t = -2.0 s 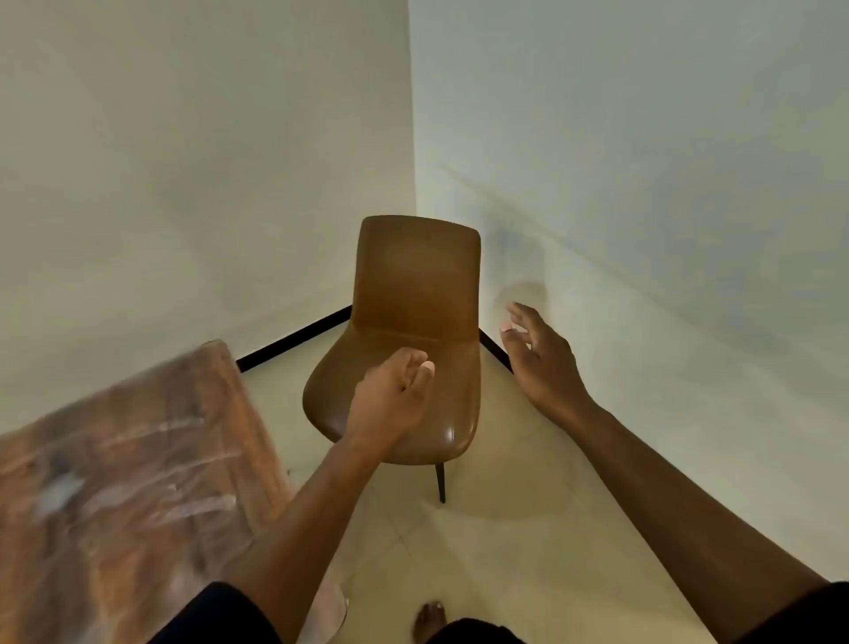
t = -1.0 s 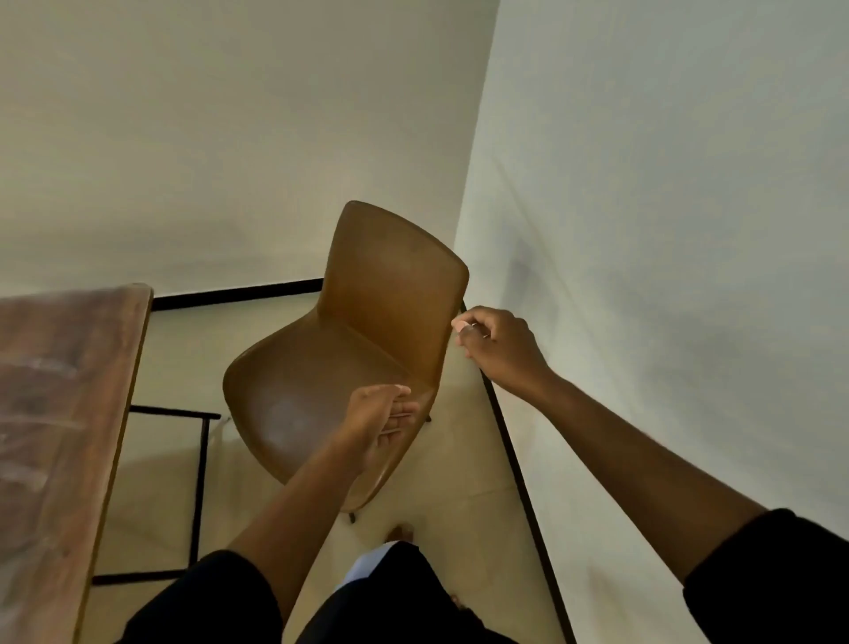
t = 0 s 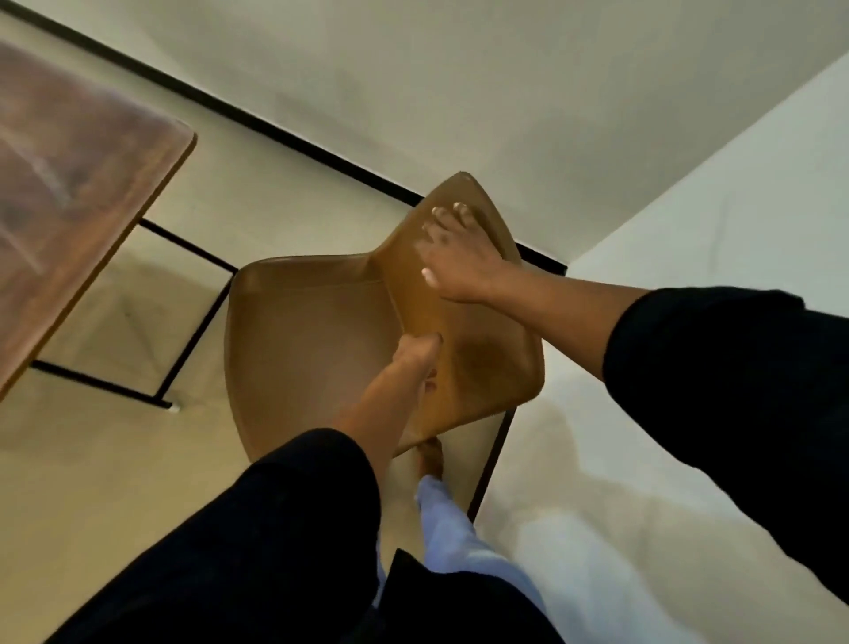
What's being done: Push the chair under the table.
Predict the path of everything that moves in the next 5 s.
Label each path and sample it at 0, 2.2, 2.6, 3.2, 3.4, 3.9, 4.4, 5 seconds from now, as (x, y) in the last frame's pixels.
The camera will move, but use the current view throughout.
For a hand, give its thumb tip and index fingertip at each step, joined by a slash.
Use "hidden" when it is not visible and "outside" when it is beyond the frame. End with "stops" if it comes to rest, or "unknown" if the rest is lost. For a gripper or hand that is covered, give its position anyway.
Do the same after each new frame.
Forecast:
brown leather chair: (378, 325) (276, 375) (250, 371) (253, 368) (250, 370) (235, 368) stops
right hand: (428, 270)/(427, 249) (321, 289)/(330, 282) (291, 295)/(306, 293) (302, 296)/(314, 298) (293, 311)/(304, 300) (319, 393)/(268, 385) (332, 355)/(282, 371) (330, 371)/(281, 379)

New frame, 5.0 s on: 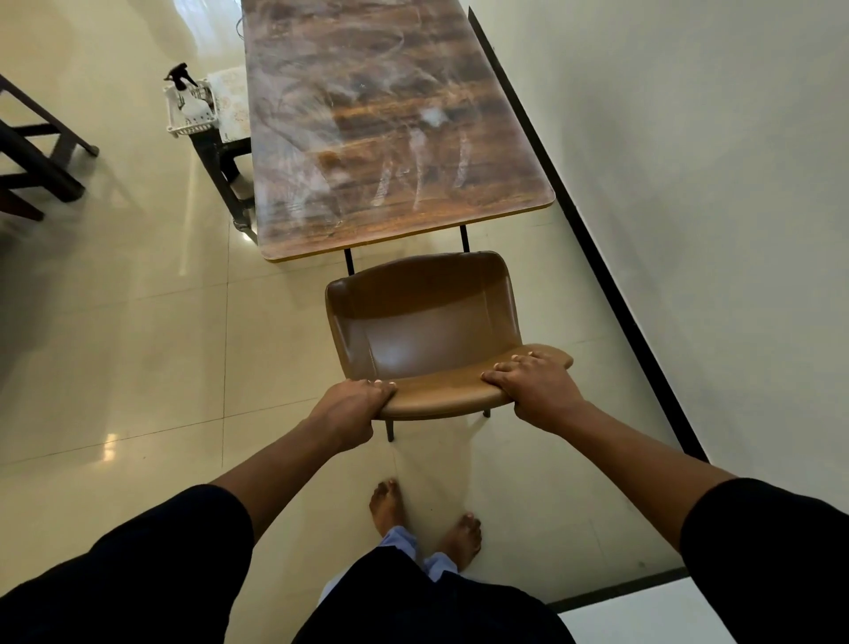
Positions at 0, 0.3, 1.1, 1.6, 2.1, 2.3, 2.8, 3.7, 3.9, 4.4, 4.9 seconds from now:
brown leather chair: (431, 340) (429, 338) (432, 335) (427, 331) (400, 321) (400, 321) (400, 321) (400, 321) (400, 321) hidden hidden
left hand: (362, 409)/(394, 378) (352, 404)/(387, 369) (357, 402)/(391, 371) (431, 399)/(448, 377) (531, 323)/(548, 316) (594, 295)/(607, 287) (703, 249)/(706, 242) (636, 52)/(643, 47) (613, 15)/(619, 12) outside outside
right hand: (511, 395)/(478, 370) (503, 392)/(472, 366) (510, 388)/(479, 371) (488, 395)/(478, 378) (592, 299)/(585, 293) (675, 273)/(663, 272) (782, 224)/(769, 223) (680, 34)/(672, 37) outside/(636, 0) outside outside

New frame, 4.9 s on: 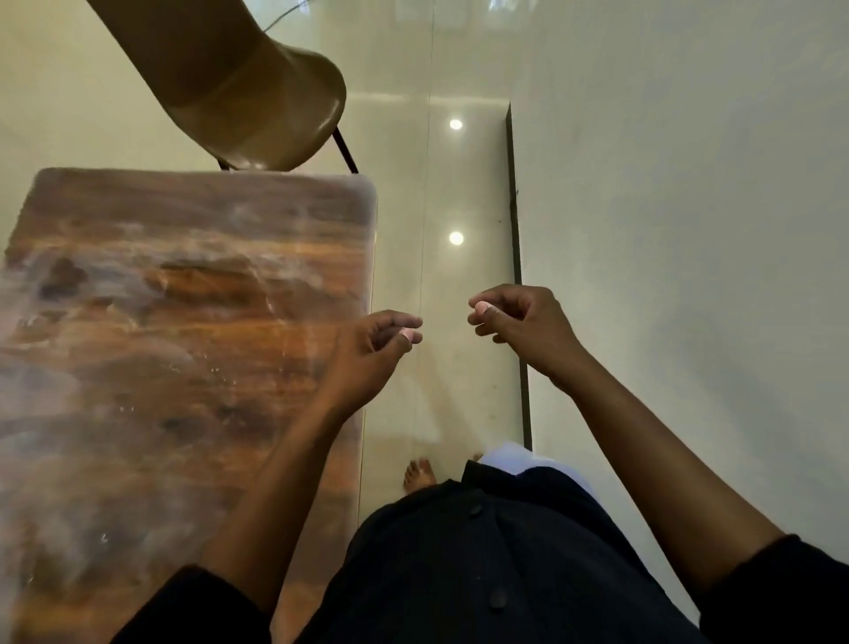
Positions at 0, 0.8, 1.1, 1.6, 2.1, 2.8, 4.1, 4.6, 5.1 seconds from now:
brown leather chair: (225, 73) (225, 73) (225, 73) (225, 73) (225, 73) (225, 73) (216, 60) (220, 67) (245, 98)
left hand: (406, 332)/(420, 324) (391, 64)/(398, 61) (369, 10)/(378, 4) outside outside outside outside unknown
right hand: (482, 306)/(475, 307) (433, 24)/(429, 34) outside outside outside outside (134, 19)/(111, 21) (119, 8)/(110, 8) (140, 13)/(130, 10)

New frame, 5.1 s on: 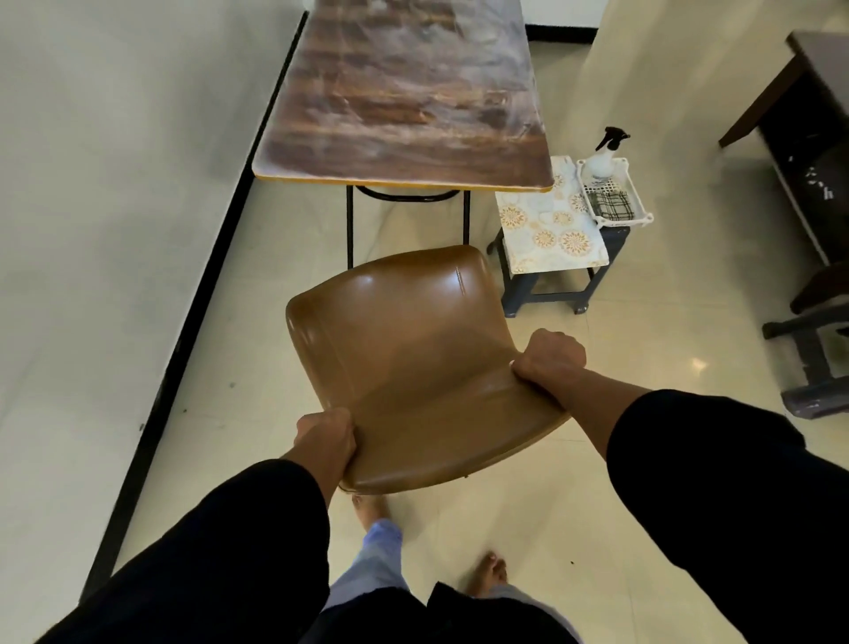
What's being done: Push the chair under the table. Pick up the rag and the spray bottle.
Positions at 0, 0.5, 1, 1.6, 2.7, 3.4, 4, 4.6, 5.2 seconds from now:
brown leather chair: (422, 372) (387, 338) (393, 318) (390, 318) (389, 302) (386, 296) (390, 298) (378, 284) (378, 284)
left hand: (340, 419)/(337, 424) (298, 346)/(286, 346) (304, 313)/(297, 315) (302, 305)/(292, 311) (334, 349)/(340, 316) (288, 323)/(332, 306) (293, 328)/(332, 312) (349, 313)/(356, 293) (573, 255)/(583, 251)
right hand: (523, 359)/(535, 356) (467, 331)/(471, 337) (467, 305)/(469, 311) (456, 296)/(459, 300) (398, 355)/(403, 320) (418, 334)/(404, 328) (421, 335)/(408, 327) (393, 309)/(407, 304) (659, 241)/(650, 243)

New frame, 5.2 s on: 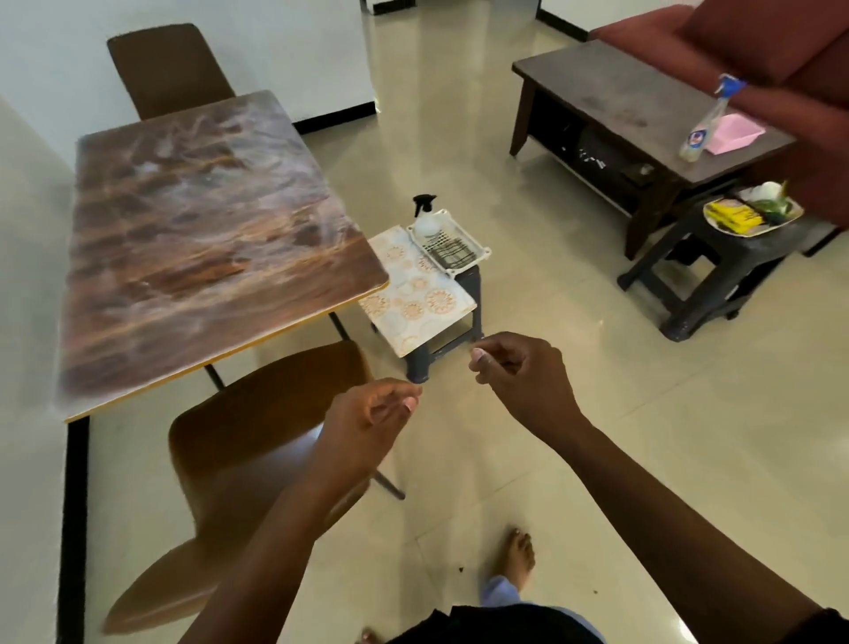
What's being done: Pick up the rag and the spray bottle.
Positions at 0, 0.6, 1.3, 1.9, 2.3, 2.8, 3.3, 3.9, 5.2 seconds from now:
left hand: (411, 400)/(419, 389) (557, 244)/(558, 245) (574, 110)/(584, 104) (535, 71)/(539, 65) (477, 49)/(480, 45) (409, 40)/(410, 35) (364, 45)/(360, 41) (306, 61)/(302, 61) (403, 131)/(397, 131)
right hand: (477, 353)/(472, 355) (616, 230)/(609, 231) (610, 97)/(605, 100) (562, 44)/(559, 46) (495, 26)/(492, 27) (412, 21)/(410, 23) (355, 18)/(353, 25) (288, 56)/(288, 59) (378, 141)/(379, 145)

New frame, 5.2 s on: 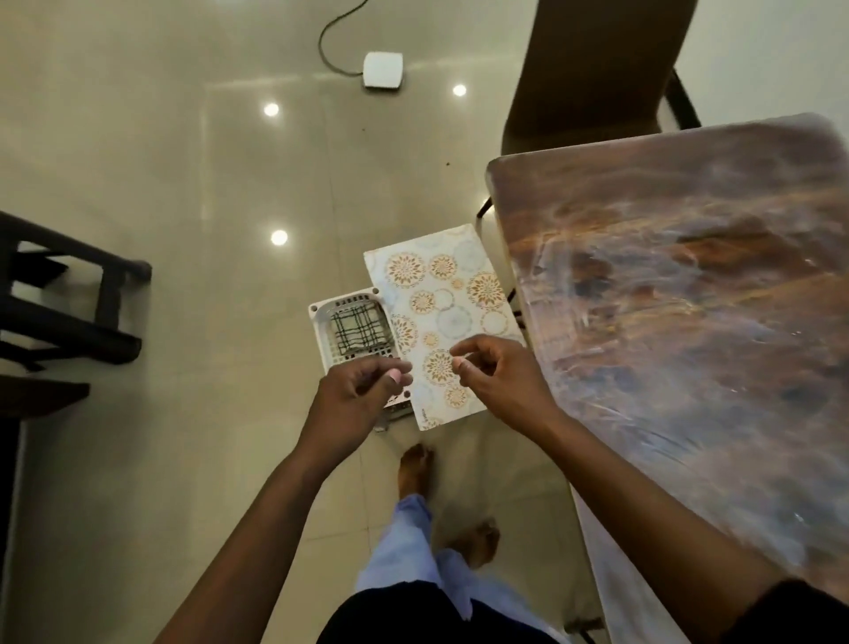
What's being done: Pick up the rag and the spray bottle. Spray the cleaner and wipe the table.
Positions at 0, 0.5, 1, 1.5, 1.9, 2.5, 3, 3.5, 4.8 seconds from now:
checkered rag: (359, 331) (359, 331) (359, 326) (359, 328) (366, 295) (410, 299) (427, 340) (434, 347) (616, 410)
white spray bottle with black trigger: (379, 371) (379, 371) (379, 371) (379, 371) (379, 371) (379, 371) (378, 375) (380, 373) (519, 407)
left hand: (392, 376)/(407, 369) (343, 322)/(345, 319) (336, 325)/(339, 315) (350, 319)/(345, 314) (367, 290)/(359, 286) (345, 315)/(359, 306) (387, 393)/(378, 361) (402, 369)/(396, 346) (567, 405)/(563, 406)
right hand: (453, 360)/(452, 355) (383, 320)/(380, 316) (378, 334)/(371, 320) (378, 335)/(371, 320) (362, 323)/(368, 288) (413, 305)/(407, 292) (425, 344)/(426, 331) (432, 353)/(432, 342) (598, 415)/(599, 395)

